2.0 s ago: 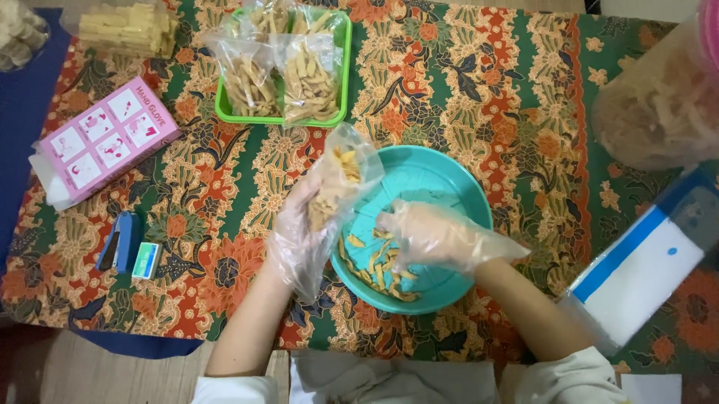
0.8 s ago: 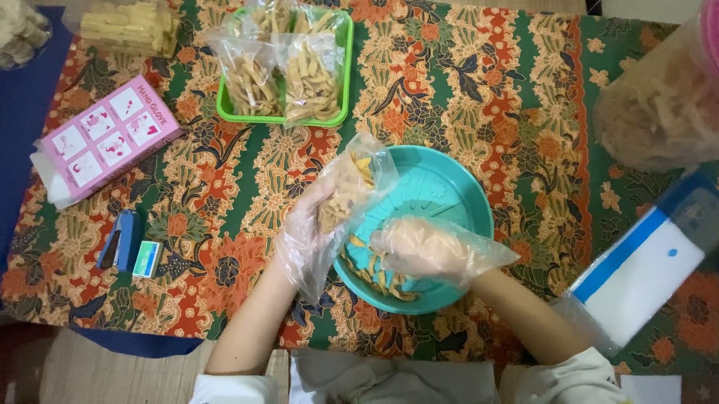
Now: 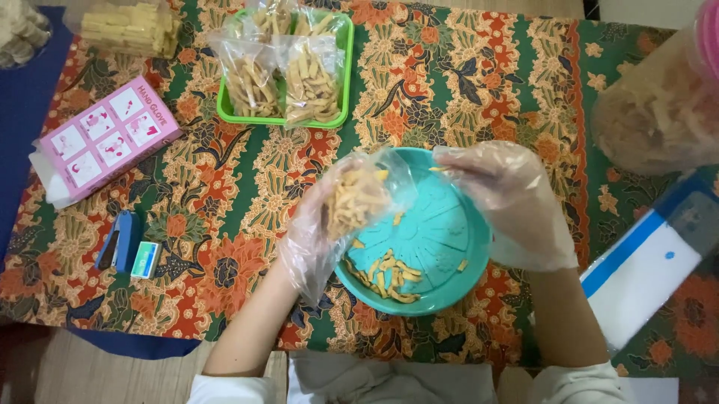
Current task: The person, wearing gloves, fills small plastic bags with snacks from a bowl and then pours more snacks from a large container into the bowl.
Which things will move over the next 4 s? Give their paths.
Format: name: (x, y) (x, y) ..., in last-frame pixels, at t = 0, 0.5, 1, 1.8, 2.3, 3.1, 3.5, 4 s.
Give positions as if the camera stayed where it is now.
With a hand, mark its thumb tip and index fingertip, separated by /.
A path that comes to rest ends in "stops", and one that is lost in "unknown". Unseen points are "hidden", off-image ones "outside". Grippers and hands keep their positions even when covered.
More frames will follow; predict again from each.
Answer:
small clear plastic bag of snack sticks: (365, 195) (381, 209) (379, 215) (375, 209) (378, 190) (313, 165) (349, 175) (364, 194)
left hand: (339, 174)/(371, 157) (374, 182)/(381, 176) (371, 186)/(381, 182) (367, 186)/(379, 178) (344, 182)/(377, 175) (281, 160)/(317, 139) (305, 169)/(344, 151) (317, 172)/(365, 163)
right hand: (446, 193)/(435, 177) (428, 200)/(420, 195) (433, 214)/(419, 213) (387, 227)/(390, 216) (425, 184)/(408, 186) (414, 222)/(399, 218) (416, 182)/(405, 183) (429, 180)/(415, 176)

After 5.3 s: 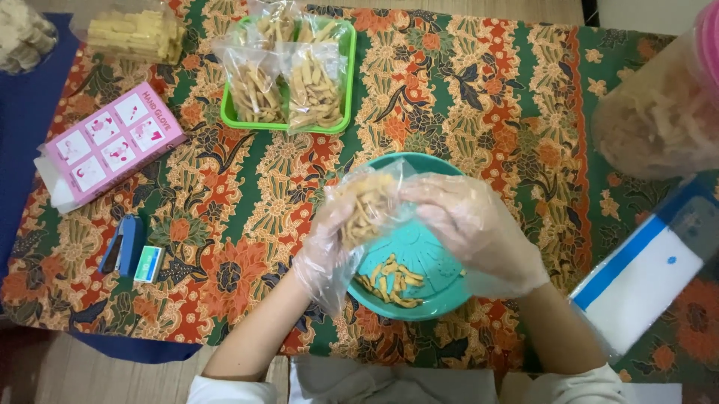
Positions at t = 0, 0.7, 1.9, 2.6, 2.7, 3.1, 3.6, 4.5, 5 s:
small clear plastic bag of snack sticks: (373, 205) (396, 236) (390, 236) (423, 229) (422, 229) (395, 253) (409, 231) (433, 218) (439, 221)
left hand: (357, 202)/(379, 180) (383, 222)/(377, 180) (355, 235)/(375, 234) (385, 214)/(401, 220) (389, 210)/(399, 213) (387, 204)/(392, 205) (380, 200)/(407, 214) (408, 224)/(425, 180) (435, 223)/(436, 176)
right hand: (417, 208)/(391, 198) (402, 211)/(393, 202) (423, 221)/(413, 233) (457, 208)/(441, 215) (457, 199)/(440, 202) (438, 222)/(433, 225) (439, 226)/(436, 242) (488, 206)/(466, 208) (485, 194)/(474, 192)

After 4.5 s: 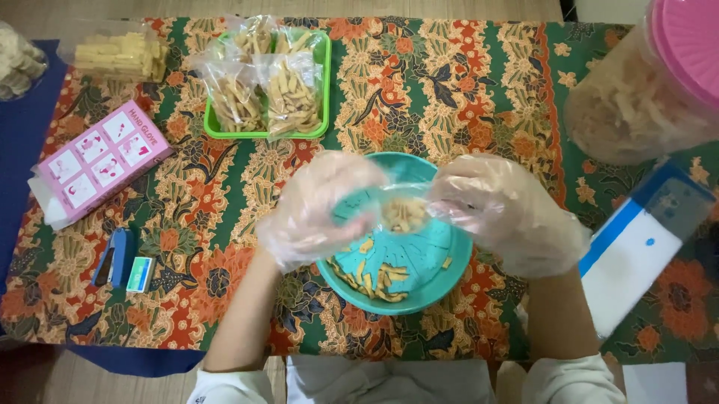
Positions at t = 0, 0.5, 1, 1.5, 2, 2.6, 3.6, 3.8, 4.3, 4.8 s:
small clear plastic bag of snack sticks: (404, 211) (414, 214) (417, 218) (404, 223) (400, 219) (287, 164) (312, 177) (330, 183) (321, 179) (331, 177)
left hand: (375, 216)/(385, 173) (405, 215)/(405, 170) (401, 226)/(401, 225) (393, 209)/(391, 204) (407, 259)/(420, 230) (323, 207)/(313, 167) (336, 210)/(323, 150) (346, 218)/(326, 146) (324, 160)/(335, 173) (310, 196)/(316, 138)
right hand: (455, 196)/(434, 198) (459, 187)/(448, 185) (454, 203)/(441, 191) (432, 201)/(434, 210) (420, 213)/(420, 200) (399, 247)/(407, 229) (384, 284)/(371, 267) (388, 281)/(378, 265) (395, 278)/(386, 266) (392, 213)/(379, 224)

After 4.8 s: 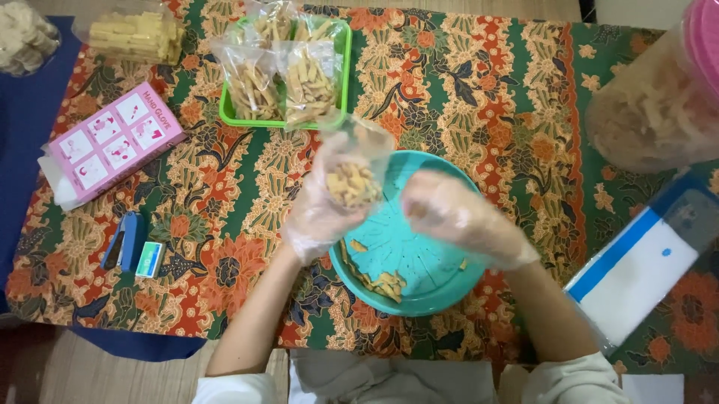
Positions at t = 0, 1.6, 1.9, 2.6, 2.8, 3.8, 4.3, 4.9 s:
small clear plastic bag of snack sticks: (354, 172) (378, 191) (335, 165) (324, 163) stops
handful of yellow snack sticks: (382, 285) (382, 285) (382, 285) (382, 285) (382, 285) (356, 273) (347, 257) (355, 266)
left hand: (331, 190)/(340, 131) (377, 222)/(378, 152) (349, 202)/(329, 135) (296, 143)/(326, 143) (293, 142)/(324, 142) (310, 157)/(313, 130) (336, 175)/(314, 128) (336, 196)/(314, 139)
right hand: (413, 212)/(400, 222) (493, 173)/(482, 170) (474, 229)/(476, 226) (415, 279)/(419, 281) (380, 297)/(379, 290) (361, 287)/(337, 249) (362, 263)/(354, 252) (365, 288)/(359, 258)

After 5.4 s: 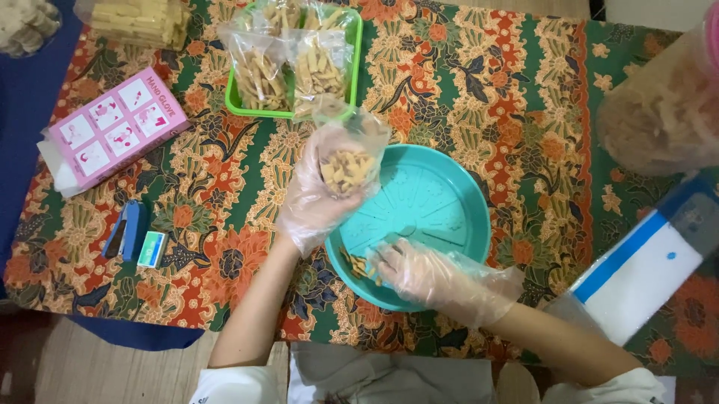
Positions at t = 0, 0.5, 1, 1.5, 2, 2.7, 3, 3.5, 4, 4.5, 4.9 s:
small clear plastic bag of snack sticks: (349, 158) (370, 171) (392, 189) (401, 197) (401, 193) (393, 154) (345, 126) (366, 136) (365, 138) (381, 154) (404, 180)
handful of yellow snack sticks: (375, 267) (392, 232) (447, 171) (449, 188) hidden hidden hidden hidden hidden hidden hidden
left hand: (350, 189)/(334, 133) (373, 208)/(370, 162) (389, 214)/(388, 159) (396, 216)/(397, 173) (395, 216)/(396, 156) (384, 213)/(381, 148) (356, 188)/(335, 130) (360, 187)/(344, 130) (356, 189)/(341, 134) (377, 200)/(371, 143) (391, 212)/(396, 167)
right hand: (391, 281)/(379, 268) (416, 258)/(388, 236) (451, 178)/(455, 147) (455, 198)/(455, 167) (429, 209)/(432, 175) (445, 164)/(473, 121) (382, 237)/(367, 206) (353, 271)/(345, 265) (354, 273)/(352, 261) (469, 191)/(455, 182) (445, 188)/(474, 145)

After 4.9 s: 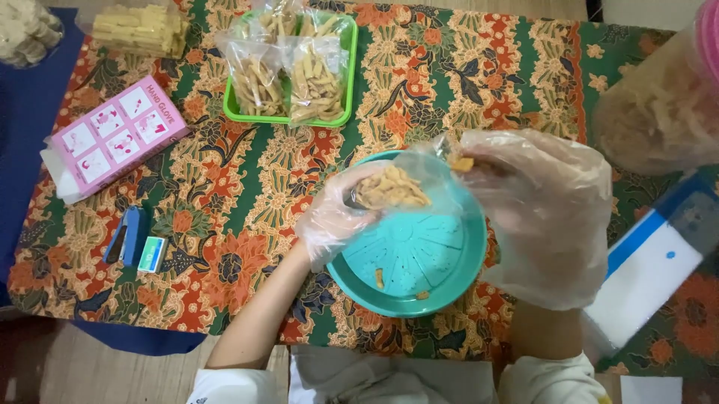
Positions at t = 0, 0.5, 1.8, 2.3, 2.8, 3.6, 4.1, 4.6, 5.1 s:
small clear plastic bag of snack sticks: (399, 183) (401, 179) (357, 146) (355, 143) (354, 143) (386, 174) (390, 184) (397, 191) (401, 213)
left hand: (386, 215)/(391, 170) (373, 215)/(382, 168) (362, 191)/(347, 146) (366, 181)/(338, 147) (365, 187)/(343, 148) (383, 216)/(380, 162) (385, 218)/(384, 172) (392, 227)/(399, 185) (401, 231)/(417, 198)
right hand: (435, 191)/(462, 148) (457, 152)/(465, 132) (380, 275)/(388, 278) (430, 273)/(450, 267) (416, 279)/(409, 277) (494, 185)/(491, 201) (425, 175)/(431, 158) (434, 201)/(432, 191) (421, 199)/(408, 161)

